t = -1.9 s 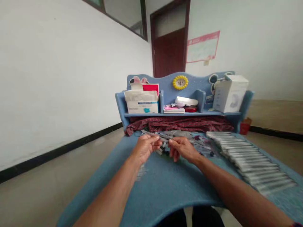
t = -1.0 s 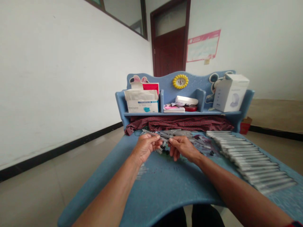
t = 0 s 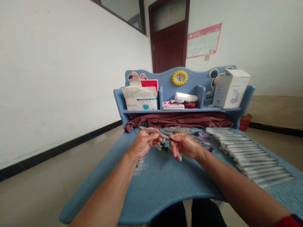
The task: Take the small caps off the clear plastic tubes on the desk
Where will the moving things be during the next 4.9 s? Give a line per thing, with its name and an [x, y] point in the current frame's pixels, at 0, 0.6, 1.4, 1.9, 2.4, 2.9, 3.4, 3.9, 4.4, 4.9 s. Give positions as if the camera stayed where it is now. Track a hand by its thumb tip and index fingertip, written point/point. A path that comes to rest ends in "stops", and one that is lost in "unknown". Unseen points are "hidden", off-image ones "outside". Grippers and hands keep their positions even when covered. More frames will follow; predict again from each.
clear plastic pen tube: [154, 132] [154, 132] [165, 127] [164, 129] [164, 130] [164, 131] [156, 137] [156, 137] [156, 138] [157, 141]
left hand: [159, 136]/[159, 133] [159, 136]/[159, 133] [161, 146]/[163, 146] [156, 148]/[162, 149] [157, 150]/[160, 151] [160, 148]/[162, 148] [146, 131]/[144, 129] [145, 130]/[143, 129] [148, 132]/[146, 131] [149, 131]/[145, 135]
right hand: [171, 137]/[172, 146] [170, 136]/[170, 144] [172, 133]/[176, 139] [172, 135]/[175, 140] [171, 136]/[175, 141] [171, 137]/[175, 142] [168, 141]/[171, 147] [167, 141]/[171, 147] [166, 143]/[168, 148] [165, 145]/[167, 149]

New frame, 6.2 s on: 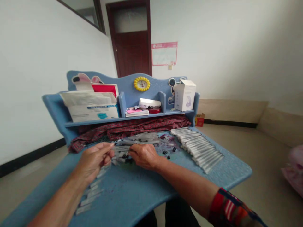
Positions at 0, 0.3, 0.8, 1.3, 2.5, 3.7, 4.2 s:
clear plastic pen tube: [124, 149] [125, 150] [185, 137] [189, 138] hidden hidden hidden
left hand: [115, 145]/[113, 149] [117, 144]/[114, 152] [121, 148]/[118, 157] [123, 151]/[119, 159] [116, 155]/[115, 160] [116, 151]/[117, 152] [114, 151]/[114, 153]
right hand: [129, 153]/[130, 152] [133, 155]/[134, 155] [194, 138]/[194, 139] [201, 138]/[198, 138] [135, 159]/[136, 157] [114, 154]/[117, 156] [137, 153]/[138, 152]

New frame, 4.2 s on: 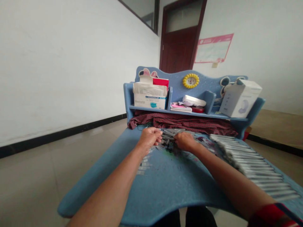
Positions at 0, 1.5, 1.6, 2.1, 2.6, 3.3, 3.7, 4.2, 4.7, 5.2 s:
thin black pen refill: hidden hidden [179, 135] [187, 139] [182, 145] hidden hidden hidden hidden hidden
left hand: [163, 133]/[162, 134] [163, 139]/[161, 140] [163, 139]/[162, 141] [164, 140]/[162, 142] [164, 140]/[162, 142] [164, 142]/[162, 143] [162, 140]/[160, 141] [162, 139]/[160, 141] [162, 140]/[160, 141] [159, 138]/[158, 140]
right hand: [176, 141]/[177, 141] [181, 141]/[179, 143] [183, 135]/[180, 137] [188, 136]/[188, 135] [185, 144]/[182, 143] [183, 153]/[179, 153] [190, 147]/[190, 147] [196, 142]/[196, 143] [194, 142]/[193, 143] [188, 144]/[188, 145]

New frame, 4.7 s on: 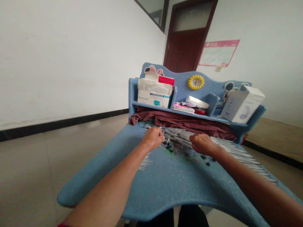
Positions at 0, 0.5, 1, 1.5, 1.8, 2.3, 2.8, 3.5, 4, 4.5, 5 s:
clear plastic pen tube: hidden hidden hidden hidden hidden [157, 130] [159, 132] [161, 131] [164, 132] [166, 134] [168, 133]
left hand: [163, 138]/[162, 139] [161, 136]/[160, 138] [160, 135]/[158, 137] [156, 131]/[155, 133] [156, 131]/[155, 133] [159, 128]/[157, 129] [166, 131]/[164, 130] [166, 126]/[167, 126] [168, 128]/[169, 130] [170, 128]/[172, 131] [170, 131]/[170, 129]
right hand: [194, 143]/[194, 144] [188, 144]/[188, 145] [186, 143]/[185, 143] [179, 140]/[178, 140] [181, 142]/[181, 143] [184, 143]/[182, 146] [181, 144]/[179, 147] [175, 121]/[174, 131] [168, 132]/[167, 128] [169, 132]/[170, 129] [183, 128]/[183, 124]

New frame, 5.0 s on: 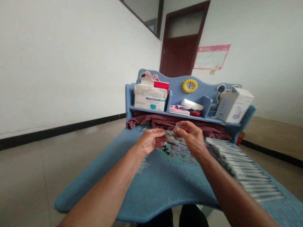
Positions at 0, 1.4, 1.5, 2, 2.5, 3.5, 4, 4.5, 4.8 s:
clear plastic pen tube: [163, 136] [157, 135] [157, 135] [157, 134] [161, 137] [166, 137] [169, 140] stops
left hand: [166, 133]/[166, 132] [161, 131]/[159, 129] [161, 131]/[160, 130] [161, 131]/[160, 130] [163, 132]/[161, 131] [166, 135]/[163, 133] stops
right hand: [177, 130]/[177, 127] [181, 155]/[180, 158] [181, 157]/[181, 160] [169, 154]/[170, 154] [175, 149]/[176, 148] [172, 147]/[172, 147] [174, 145]/[175, 145] [176, 148]/[176, 157] [175, 148]/[176, 150]

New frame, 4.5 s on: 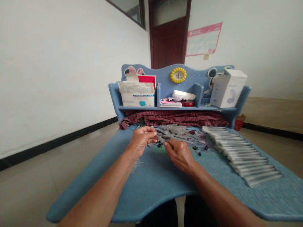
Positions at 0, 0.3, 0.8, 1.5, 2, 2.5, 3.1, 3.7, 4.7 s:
clear plastic pen tube: [160, 137] [160, 138] [159, 137] [160, 138] [160, 138] [158, 135] [150, 134] [156, 142] [168, 139]
left hand: [158, 134]/[155, 131] [157, 133]/[155, 131] [158, 133]/[155, 131] [159, 134]/[156, 132] [158, 133]/[155, 131] [159, 132]/[156, 130] [153, 130]/[150, 129] [161, 140]/[163, 134] [163, 145]/[167, 143]
right hand: [165, 145]/[167, 153] [164, 145]/[166, 146] [167, 144]/[167, 152] [166, 144]/[166, 150] [164, 144]/[167, 148] [166, 143]/[166, 151] [173, 151]/[176, 151] [173, 139]/[175, 140] [181, 133]/[179, 133]

